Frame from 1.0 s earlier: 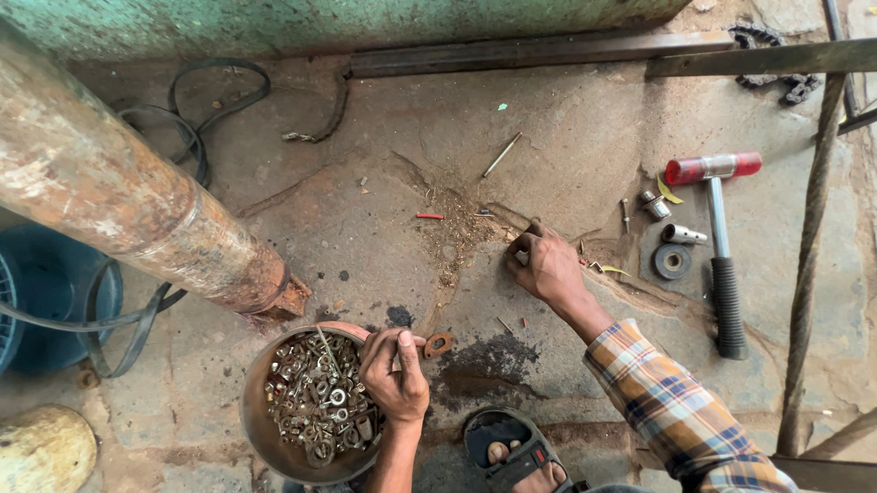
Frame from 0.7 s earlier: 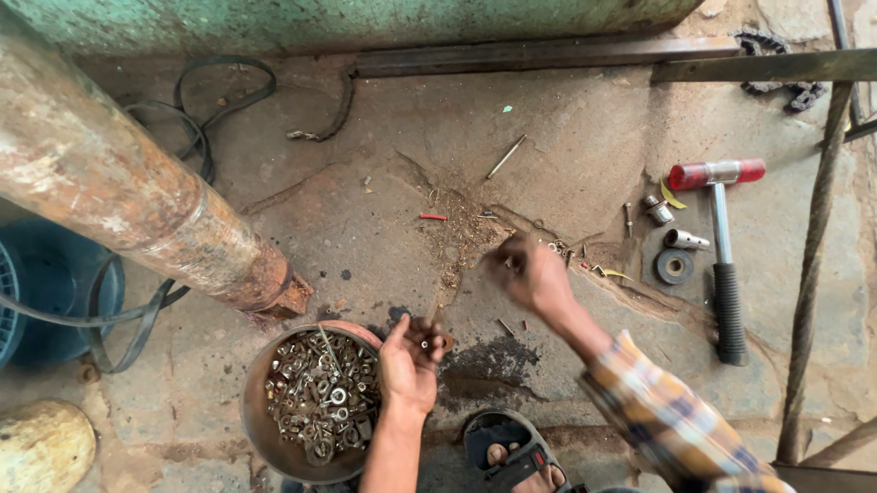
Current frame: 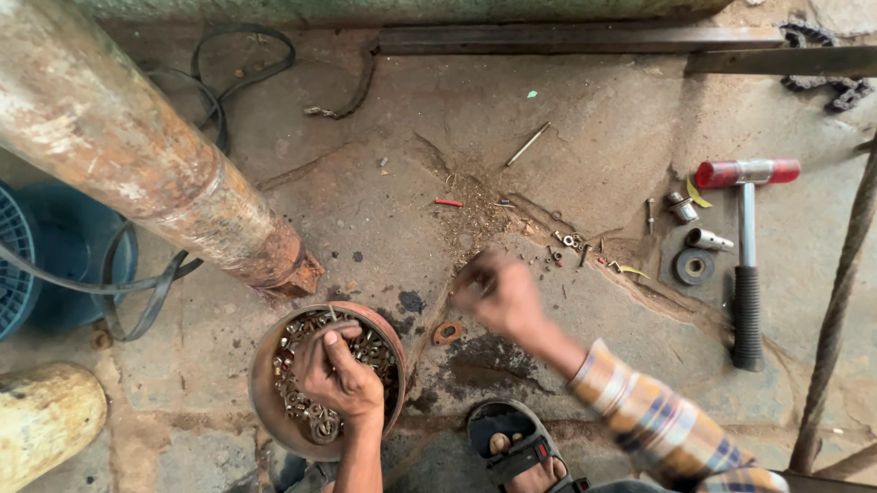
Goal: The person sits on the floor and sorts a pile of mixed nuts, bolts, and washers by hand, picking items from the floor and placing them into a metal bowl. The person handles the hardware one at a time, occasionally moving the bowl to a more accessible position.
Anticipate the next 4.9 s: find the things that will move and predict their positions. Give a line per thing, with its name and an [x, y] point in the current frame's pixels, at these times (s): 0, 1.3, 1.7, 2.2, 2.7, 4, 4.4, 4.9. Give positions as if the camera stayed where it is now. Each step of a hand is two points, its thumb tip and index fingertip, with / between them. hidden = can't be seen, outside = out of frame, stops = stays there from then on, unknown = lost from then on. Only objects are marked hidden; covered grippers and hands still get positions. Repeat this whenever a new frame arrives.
handful of small nuts and washers: [565, 244] hidden [495, 334] [490, 335] [494, 341] hidden hidden [500, 338]
left hand: [325, 331]/[350, 322] [457, 303]/[479, 316] [486, 311]/[504, 321] [483, 315]/[501, 325] [487, 316]/[503, 328] [520, 317]/[511, 325] [518, 317]/[509, 323] [496, 319]/[506, 329]
right hand: [462, 293]/[460, 286] [572, 248]/[570, 242] [548, 264]/[554, 246] [557, 267]/[560, 250] [581, 269]/[580, 256] [585, 252]/[590, 251] [583, 253]/[589, 252] [587, 251]/[581, 240]

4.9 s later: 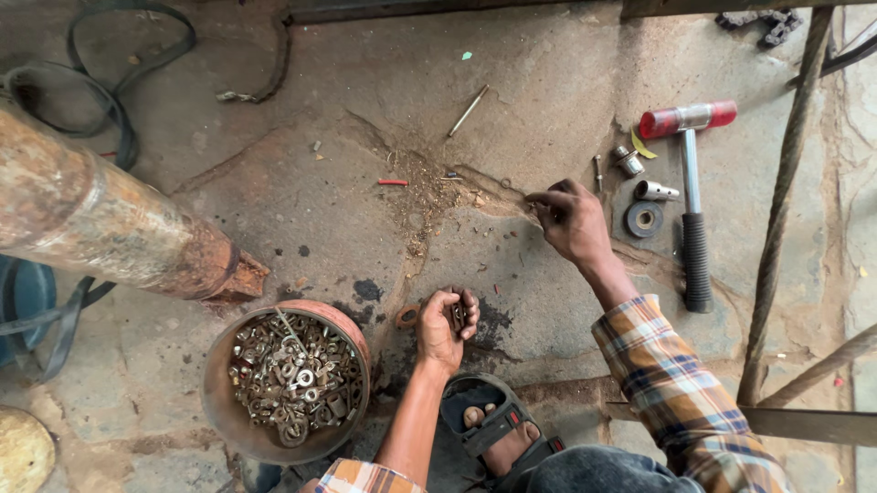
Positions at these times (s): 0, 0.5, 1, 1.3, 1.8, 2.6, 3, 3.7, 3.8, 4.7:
left hand: [454, 294]/[464, 303] [443, 286]/[462, 295] [431, 294]/[447, 304] [305, 330]/[328, 338] [273, 347]/[299, 323] [282, 313]/[310, 302] [281, 315]/[308, 303] [362, 281]/[385, 275] [358, 272]/[384, 265] [289, 322]/[289, 318]
right hand: [537, 211]/[530, 201] [519, 209]/[516, 208] [539, 212]/[536, 207] [546, 209]/[550, 203] [534, 208]/[532, 206] [492, 149]/[488, 142] [465, 115]/[463, 119] [437, 159]/[443, 153] [426, 239]/[416, 232] [528, 232]/[526, 229]

